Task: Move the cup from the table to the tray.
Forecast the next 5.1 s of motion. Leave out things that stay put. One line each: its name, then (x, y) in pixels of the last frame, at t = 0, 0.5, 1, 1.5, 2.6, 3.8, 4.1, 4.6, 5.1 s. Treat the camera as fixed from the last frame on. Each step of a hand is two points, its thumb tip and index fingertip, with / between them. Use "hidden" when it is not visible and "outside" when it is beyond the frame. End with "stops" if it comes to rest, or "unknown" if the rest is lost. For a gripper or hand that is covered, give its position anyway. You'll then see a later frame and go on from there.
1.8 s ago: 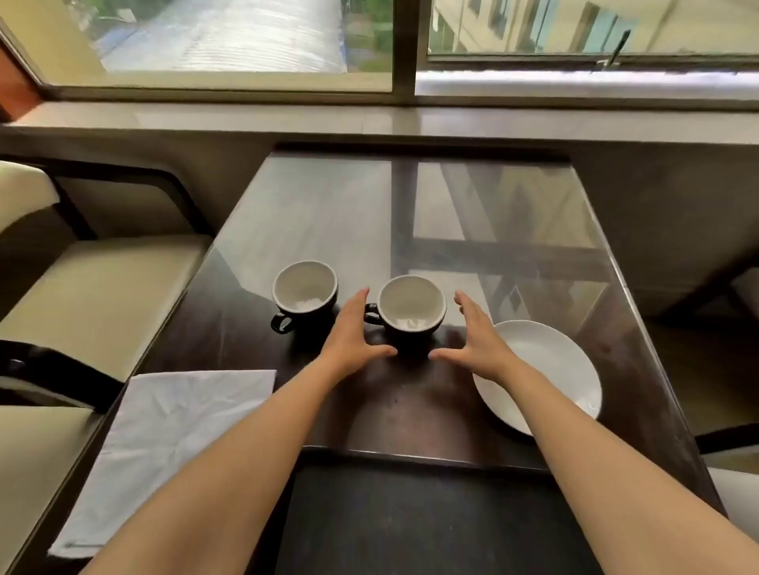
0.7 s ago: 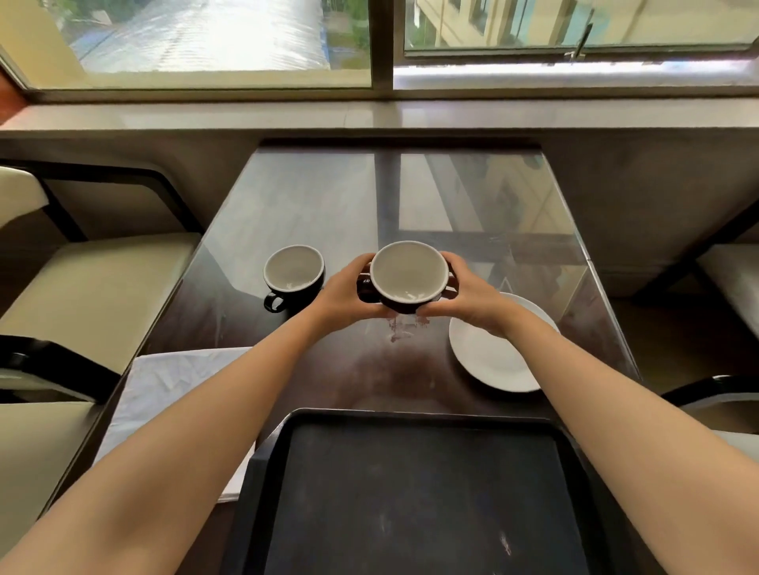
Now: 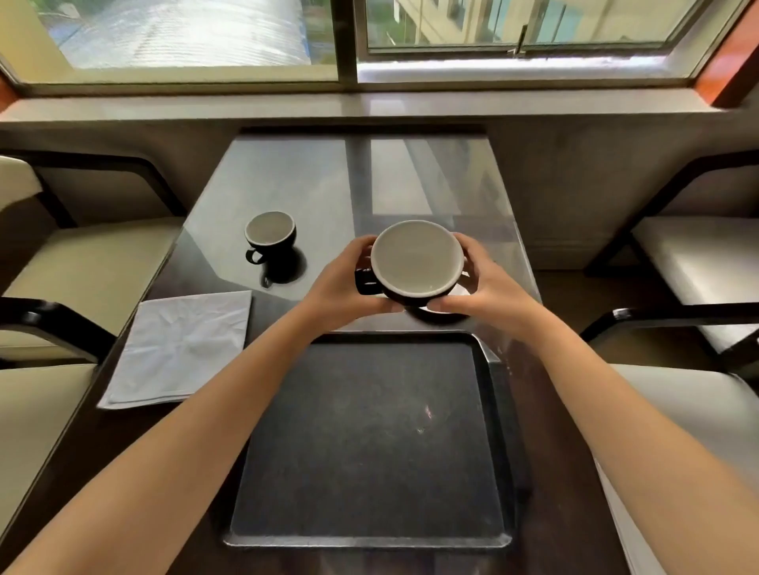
black cup with white interior: (416, 262) (446, 352) (446, 369) stops
black cup with white interior: (272, 235) (272, 235) (272, 235) (272, 235) (272, 235) (275, 234) (275, 232) (281, 210) (347, 182)
left hand: (400, 307)/(386, 244) (437, 391)/(424, 329) (432, 404)/(421, 345) (432, 401)/(423, 344) (307, 303)/(294, 289) (280, 253)/(254, 226) (279, 253)/(255, 225) (285, 233)/(262, 201) (346, 214)/(326, 168)
right hand: (427, 305)/(440, 238) (453, 393)/(463, 326) (452, 406)/(462, 345) (450, 405)/(467, 344) (396, 307)/(408, 266) (293, 253)/(295, 219) (288, 252)/(288, 221) (293, 234)/(294, 201) (358, 212)/(366, 170)

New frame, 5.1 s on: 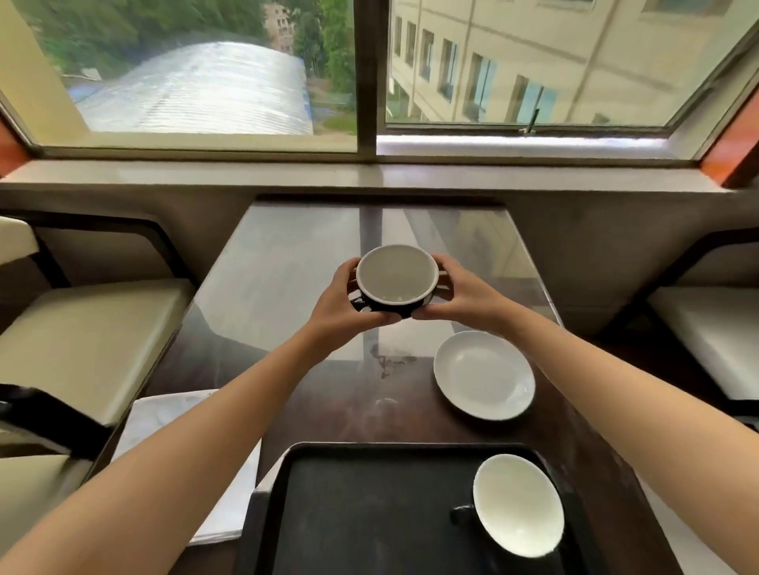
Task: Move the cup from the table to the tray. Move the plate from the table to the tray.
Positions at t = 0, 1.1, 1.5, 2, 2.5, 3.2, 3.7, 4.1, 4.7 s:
black cup with white interior: (397, 279) outside outside outside stops
small white plate: (484, 375) (484, 375) (484, 375) (484, 375) (484, 375) (484, 375) (484, 375) (483, 372) (471, 363)
left hand: (398, 317)/(374, 263) outside outside outside outside (451, 418)/(443, 382) (440, 374)/(426, 333) (449, 374)/(429, 344) (430, 378)/(429, 341)
right hand: (411, 314)/(416, 264) outside outside outside outside (539, 435)/(548, 401) (514, 388)/(529, 355) (513, 397)/(526, 356) (502, 386)/(509, 346)

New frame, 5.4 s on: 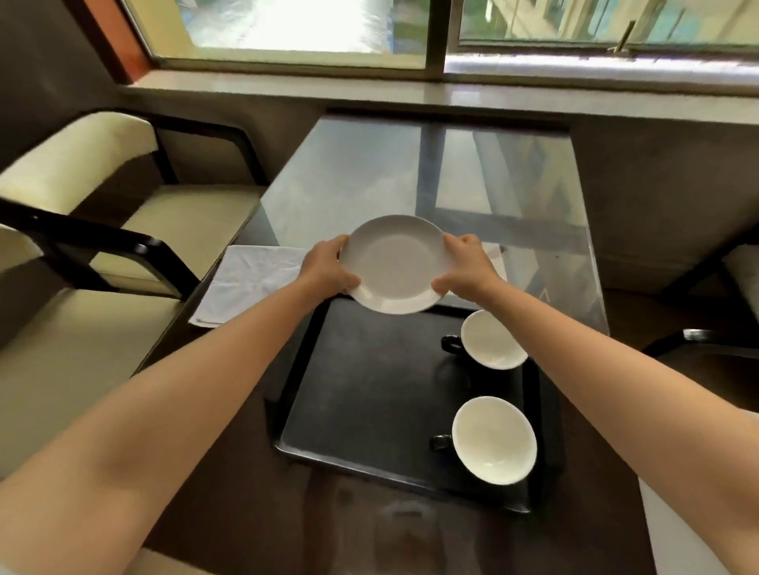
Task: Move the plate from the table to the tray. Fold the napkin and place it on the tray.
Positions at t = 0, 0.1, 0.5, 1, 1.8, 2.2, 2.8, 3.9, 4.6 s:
small white plate: (396, 264) (386, 280) (362, 350) (363, 382) (359, 403) stops
white cloth napkin: (251, 282) (251, 282) (251, 282) (251, 282) (251, 282) (251, 282) (251, 282) (262, 290) (244, 295)
left hand: (356, 281)/(357, 244) (346, 295)/(344, 253) (321, 363)/(325, 316) (316, 386)/(330, 342) (313, 392)/(320, 371) (315, 334)/(318, 308) (252, 282)/(249, 260) (252, 273)/(248, 245) (207, 262)/(209, 261)
right hand: (438, 284)/(434, 248) (426, 300)/(427, 258) (400, 370)/(405, 327) (395, 408)/(402, 372) (393, 423)/(403, 392) (377, 378)/(396, 339) (316, 275)/(330, 258) (297, 249)/(297, 250) (285, 274)/(279, 269)

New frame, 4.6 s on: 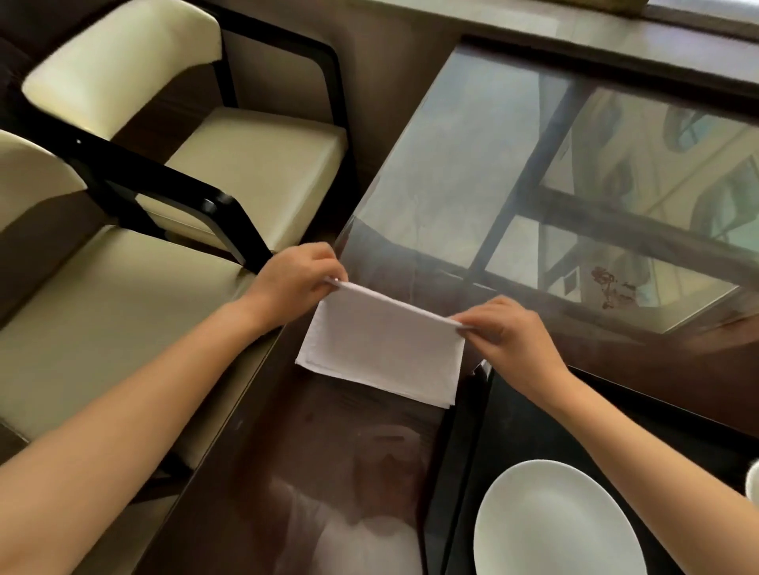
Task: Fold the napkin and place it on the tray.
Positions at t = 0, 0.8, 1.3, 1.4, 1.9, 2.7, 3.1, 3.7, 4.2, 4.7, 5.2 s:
white cloth napkin: (384, 343) (380, 353) (380, 347) (381, 346) (380, 348) (377, 354) (380, 358) (390, 342) (421, 334) (407, 293) (379, 386)
left hand: (334, 282)/(338, 281) (319, 341)/(322, 333) (314, 339)/(303, 315) (310, 342)/(303, 328) (303, 346)/(299, 353) (365, 337)/(354, 301) (361, 341)/(351, 302) (378, 323)/(384, 318) (410, 275)/(422, 266) (370, 318)/(377, 293) (369, 366)/(385, 335)
right hand: (459, 330)/(449, 320) (434, 362)/(434, 343) (380, 356)/(396, 311) (380, 356)/(396, 311) (380, 355)/(396, 311) (367, 369)/(395, 310) (451, 326)/(442, 319) (450, 294)/(445, 291) (435, 274)/(438, 280) (443, 315)/(437, 301) (399, 436)/(384, 423)

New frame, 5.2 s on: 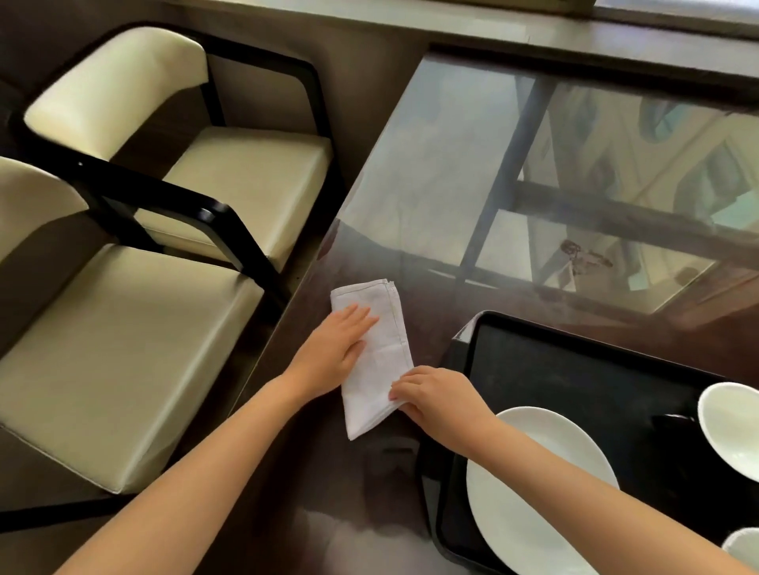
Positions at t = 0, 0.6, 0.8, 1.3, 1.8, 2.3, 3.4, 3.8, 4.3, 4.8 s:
white cloth napkin: (374, 356) (369, 316) (367, 315) (371, 320) (369, 329) (400, 264) (627, 328) (557, 367) (547, 369) (549, 372)
left hand: (363, 337)/(376, 310) (321, 277)/(352, 271) (344, 282)/(344, 277) (348, 292)/(350, 286) (377, 302)/(365, 300) (376, 239)/(381, 243) (609, 261)/(604, 288) (537, 322)/(525, 338) (532, 370)/(525, 337) (525, 380)/(498, 329)
right hand: (394, 393)/(380, 385) (383, 289)/(388, 287) (379, 277)/(382, 277) (393, 280)/(399, 281) (381, 288)/(391, 282) (442, 215)/(420, 256) (709, 283)/(674, 307) (611, 339)/(604, 362) (574, 367)/(592, 361) (587, 384)/(601, 377)

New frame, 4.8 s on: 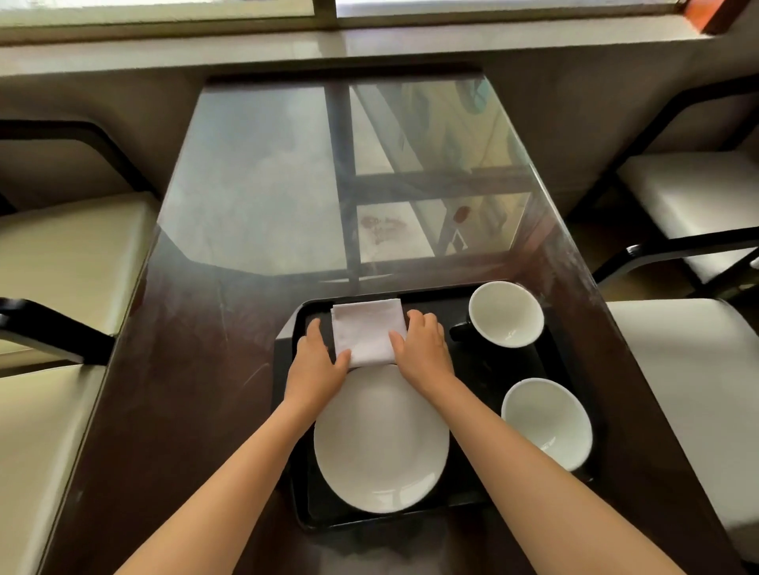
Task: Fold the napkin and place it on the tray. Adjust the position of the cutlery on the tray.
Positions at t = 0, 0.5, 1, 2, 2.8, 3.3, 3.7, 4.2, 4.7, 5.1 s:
left hand: (347, 348)/(315, 315) (332, 391)/(335, 388) (327, 405)/(333, 402) (332, 359)/(327, 330) (355, 332)/(345, 306) (460, 345)/(470, 312) (446, 325)/(468, 299) (441, 319)/(455, 288) (506, 451)/(504, 388) (481, 434)/(491, 382)
right hand: (393, 329)/(408, 319) (417, 381)/(421, 376) (431, 392)/(416, 384) (419, 358)/(417, 344) (404, 341)/(403, 315) (521, 358)/(537, 292) (503, 346)/(523, 297) (504, 344)/(529, 301) (566, 392)/(546, 381) (560, 396)/(542, 384)

